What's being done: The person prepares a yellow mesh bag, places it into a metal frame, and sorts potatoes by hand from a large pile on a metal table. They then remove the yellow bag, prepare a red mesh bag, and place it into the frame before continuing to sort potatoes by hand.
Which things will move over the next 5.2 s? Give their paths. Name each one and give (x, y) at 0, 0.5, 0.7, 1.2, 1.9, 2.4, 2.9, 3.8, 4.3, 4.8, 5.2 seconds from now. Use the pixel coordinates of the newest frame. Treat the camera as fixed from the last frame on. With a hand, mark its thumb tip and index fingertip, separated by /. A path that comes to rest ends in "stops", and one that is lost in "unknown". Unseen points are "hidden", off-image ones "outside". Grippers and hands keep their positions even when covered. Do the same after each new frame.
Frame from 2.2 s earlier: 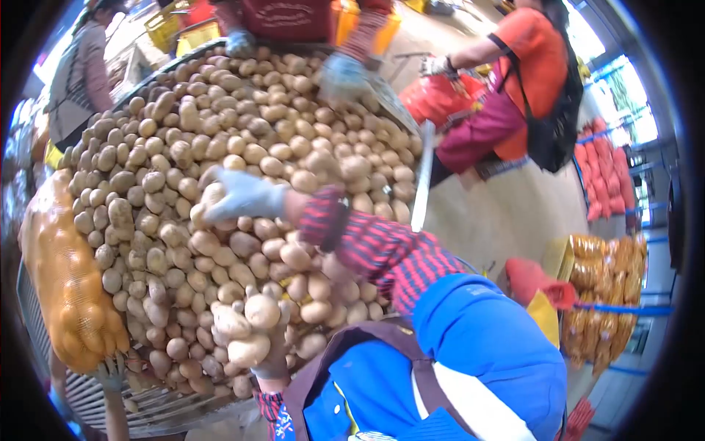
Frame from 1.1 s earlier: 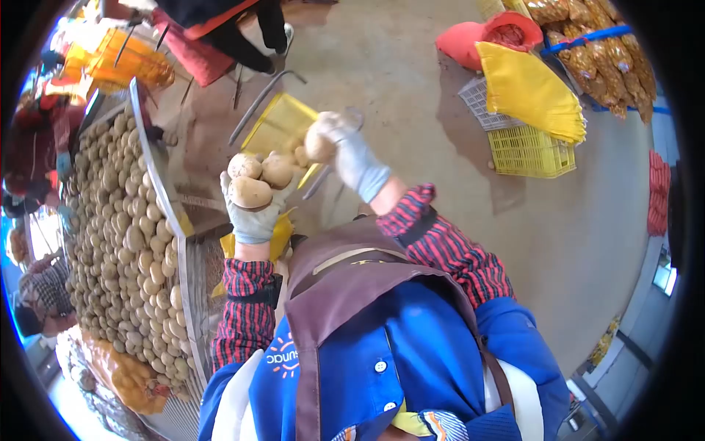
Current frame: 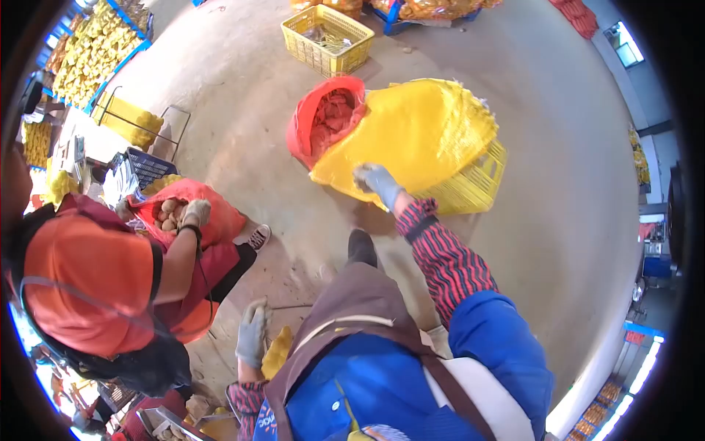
red mesh bag: hidden (330, 125) (342, 109) (394, 35) (225, 105) (205, 319) (179, 292) (106, 333) (102, 346) (96, 323) (93, 318)
left hand: (259, 308)/(265, 303) (282, 272)/(284, 271) (291, 236)/(289, 235) (345, 114)/(326, 94) (145, 142)/(153, 107) (202, 330)/(196, 315) (215, 331)/(222, 327) (108, 349)/(106, 338) (100, 343)/(102, 340) (97, 321)/(96, 317) (98, 326)/(98, 323)
right hand: (352, 172)/(352, 175) (330, 111)/(334, 105) (361, 112)/(359, 114) (469, 51)/(443, 34) outside (228, 318)/(202, 303) (125, 272)/(111, 260) (108, 339)/(109, 329) (95, 340)/(102, 340) (93, 318)/(95, 317) (91, 320)/(94, 318)

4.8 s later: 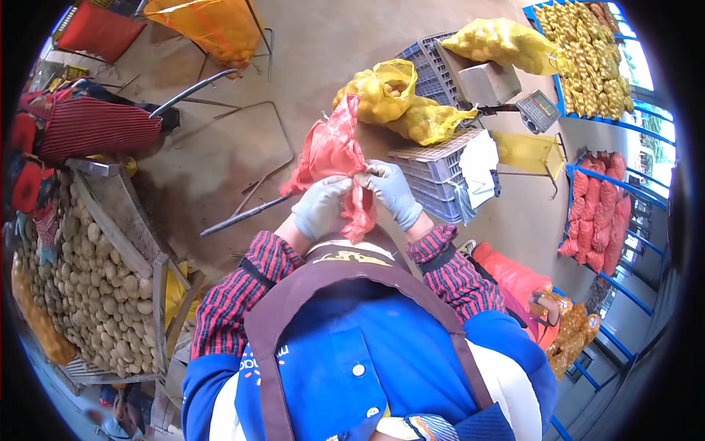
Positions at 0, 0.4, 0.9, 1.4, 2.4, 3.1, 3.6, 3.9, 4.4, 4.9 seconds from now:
red mesh bag: (334, 160) (340, 134) (246, 120) (206, 165) (195, 126) (199, 126) (193, 148) (200, 156) (198, 170) (204, 170)
metal bag frame: (231, 154) (231, 154) (231, 154) (231, 154) (231, 154) (231, 154) (231, 154) (231, 154) (238, 151) (236, 136)
left hand: (345, 184)/(353, 184) (322, 155)/(328, 155) (226, 149)/(231, 141) (188, 175)/(157, 138) (159, 125)/(165, 117) (164, 124)/(170, 116) (154, 176)/(151, 156) (185, 229)/(188, 219) (192, 234)/(186, 226) (208, 227)/(202, 213)
right hand: (354, 178)/(351, 173) (341, 141)/(338, 137) (243, 148)/(256, 138) (223, 143)/(218, 140) (229, 87)/(230, 85) (234, 96)/(233, 98) (261, 148)/(240, 130) (256, 192)/(256, 176) (262, 204)/(262, 197) (269, 199)/(271, 192)

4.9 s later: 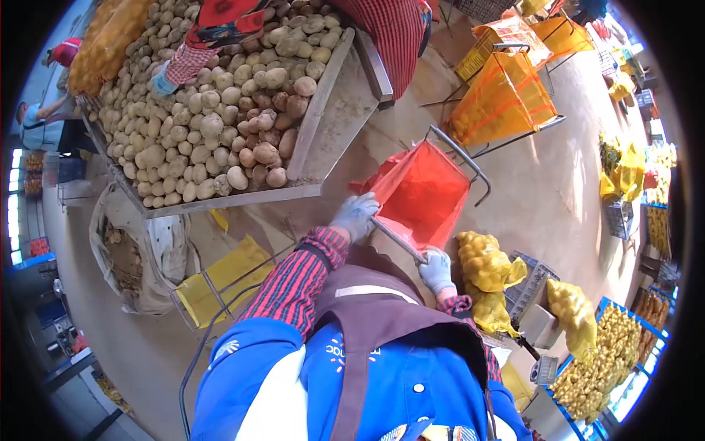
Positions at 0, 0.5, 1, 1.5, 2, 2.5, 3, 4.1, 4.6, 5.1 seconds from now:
red mesh bag: (419, 196) (420, 193) (427, 160) stops
metal bag frame: (430, 193) (433, 199) (435, 146) stops
rough potato: hidden hidden (203, 119) (182, 120) (154, 209) (142, 164) (132, 177) hidden hidden hidden
left hand: (368, 220)/(377, 209) (280, 224)/(293, 205) (208, 123)/(202, 110) (167, 138)/(169, 128) (143, 201)/(149, 197) (138, 147)/(143, 141) (128, 161)/(142, 151) (89, 218)/(93, 209) (201, 120)/(196, 94) (176, 80)/(174, 69)
right hand: (415, 260)/(419, 258) (449, 209)/(450, 206) (224, 135)/(223, 122) (180, 119)/(185, 114) (140, 166)/(135, 159) (181, 114)/(177, 107) (163, 112)/(155, 100) (189, 117)/(183, 103) (209, 96)/(203, 74) (191, 55)/(188, 43)

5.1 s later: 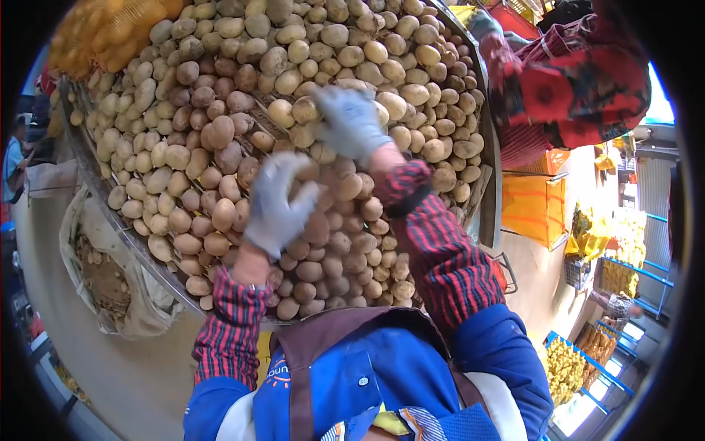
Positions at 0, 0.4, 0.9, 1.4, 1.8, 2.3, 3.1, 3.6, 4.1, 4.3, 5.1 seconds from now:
large blemished potato: (331, 107) (302, 173) (313, 225) (258, 299) (239, 282) (256, 265) (289, 232) (262, 314) (257, 351) (250, 363) hidden
large smooth potato: hidden hidden hidden (264, 261) (226, 242) (308, 224) (293, 275) (365, 303) (336, 308) (324, 301) (374, 337)
tan potato: hidden hidden hidden hidden (299, 188) (454, 214) hidden hidden hidden hidden hidden
left hand: (312, 186)/(307, 160) (271, 147)/(299, 135) (310, 242)/(316, 206) (237, 271)/(266, 239) (198, 253)/(233, 229) (269, 229)/(311, 208) (277, 255)/(291, 231) (231, 312)/(254, 290) (230, 358)/(247, 332) (228, 368)/(240, 350) (358, 338)/(359, 308)
right hand: (316, 122)/(312, 96) (314, 178)/(310, 145) (370, 143)/(369, 117) (331, 180)/(326, 165) (304, 226)/(286, 211) (442, 230)/(465, 190) (313, 302)/(294, 251) (391, 312)/(355, 268) (341, 303)/(324, 291) (327, 285)/(310, 294) (366, 352)/(369, 334)

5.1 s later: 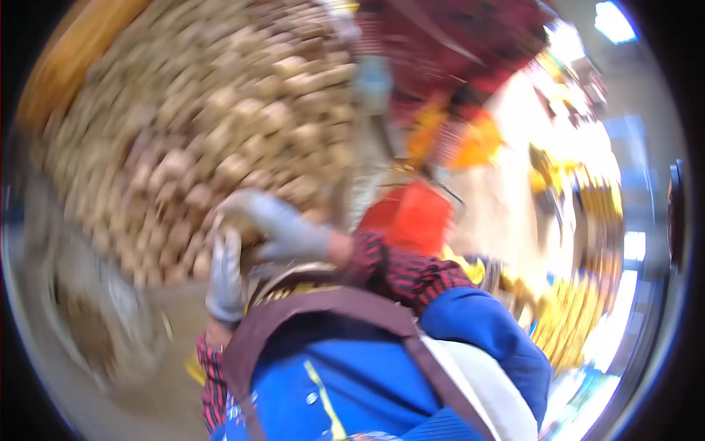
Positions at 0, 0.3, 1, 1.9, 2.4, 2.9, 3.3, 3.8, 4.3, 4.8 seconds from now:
large smooth potato: (240, 224) (397, 203) hidden hidden hidden hidden hidden hidden hidden hidden
round potato: hidden hidden hidden hidden (136, 172) (172, 165) (144, 198) (95, 326) (171, 255) (183, 269)
brownish potato: hidden hidden hidden hidden hidden (204, 91) (163, 121) hidden hidden hidden
left hand: (228, 232)/(235, 210) (305, 210)/(315, 205) (246, 202)/(228, 174) (161, 185)/(175, 184) (147, 180)/(137, 162) (172, 166)/(173, 159) (125, 177)/(142, 155) (80, 326)/(74, 313) (150, 258)/(162, 240) (162, 254)/(170, 254)
right hand: (246, 253)/(225, 211) (393, 212)/(390, 191) (306, 182)/(301, 161) (208, 175)/(197, 163) (239, 152)/(238, 137) (203, 108)/(200, 93) (159, 129)/(156, 114) (234, 188)/(228, 178) (280, 219)/(265, 197) (186, 186)/(180, 169)

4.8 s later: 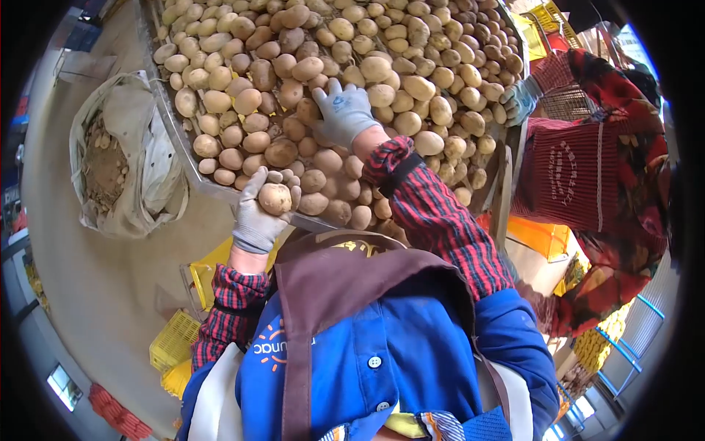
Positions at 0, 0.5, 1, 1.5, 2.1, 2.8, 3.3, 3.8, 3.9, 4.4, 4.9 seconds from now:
round potato: (274, 198) (322, 156) (347, 118) (325, 125) (301, 96) (298, 125) (301, 145) (272, 171) (266, 185) (307, 295) hidden
long knobby potato: hidden (395, 116) (419, 140) (312, 153) (292, 123) (289, 157) (295, 180) (294, 190) (302, 200) (311, 252) (303, 271)
left hand: (257, 170)/(269, 177) (321, 120)/(352, 112) (322, 98)/(356, 104) (304, 113)/(338, 116) (282, 88)/(316, 85) (278, 118)/(315, 112) (275, 138)/(314, 130) (257, 172)/(290, 158) (246, 184)/(279, 163) (317, 273)/(311, 227) (330, 285)/(318, 241)
right hand: (320, 117)/(322, 96) (419, 99)/(388, 93) (432, 136)/(411, 122) (407, 92)/(415, 74) (371, 142)/(374, 118) (428, 155)/(433, 131) (409, 137)/(421, 113) (298, 223)/(298, 172) (297, 228)/(297, 170) (329, 283)/(314, 231) (313, 287)/(301, 249)

